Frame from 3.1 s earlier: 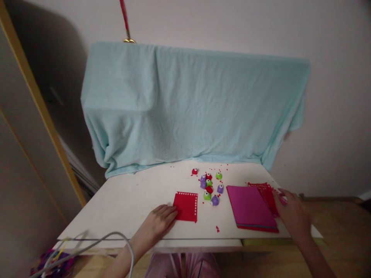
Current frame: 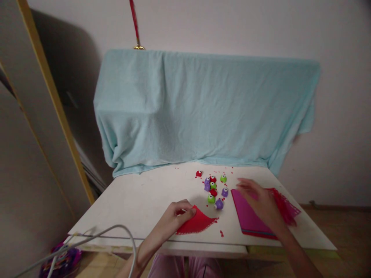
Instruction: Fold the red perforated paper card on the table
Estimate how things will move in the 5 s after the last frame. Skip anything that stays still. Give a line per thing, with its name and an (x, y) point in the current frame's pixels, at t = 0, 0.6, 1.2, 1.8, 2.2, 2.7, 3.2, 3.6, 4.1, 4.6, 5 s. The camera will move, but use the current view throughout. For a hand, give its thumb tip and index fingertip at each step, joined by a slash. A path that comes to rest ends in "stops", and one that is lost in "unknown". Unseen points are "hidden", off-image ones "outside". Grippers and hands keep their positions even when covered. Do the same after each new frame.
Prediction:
red perforated paper card: (196, 222) (202, 234) (201, 238) (203, 213) (192, 194) (191, 209) stops
left hand: (196, 209)/(194, 221) (199, 217)/(200, 224) (198, 221)/(199, 231) (194, 207)/(195, 206) (179, 197)/(181, 189) (188, 230)/(188, 222) (187, 225)/(186, 225) (189, 223)/(188, 223) (189, 222)/(188, 222) (189, 221)/(188, 222) (188, 225)/(197, 221)
right hand: (233, 194)/(229, 188) (208, 217)/(204, 218) (221, 199)/(218, 200) (238, 203)/(239, 181) (208, 204)/(204, 200) (198, 223)/(194, 222) (200, 223)/(202, 225) (200, 221)/(201, 222) stops

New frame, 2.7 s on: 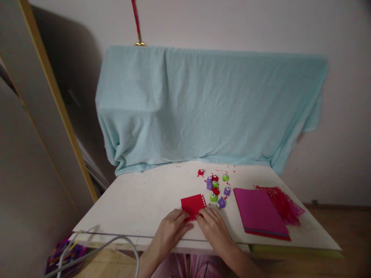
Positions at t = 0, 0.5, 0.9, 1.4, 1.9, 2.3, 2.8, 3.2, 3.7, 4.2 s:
left hand: (191, 228)/(190, 220) (190, 223)/(189, 223) (191, 221)/(190, 221) (192, 220)/(190, 221) (192, 219)/(190, 221) (191, 223)/(200, 219) (184, 218)/(189, 214) (192, 218)/(190, 217) (193, 221)/(188, 220) (187, 224)/(188, 214)
right hand: (200, 221)/(197, 220) (203, 221)/(204, 223) (202, 219)/(204, 220) stops

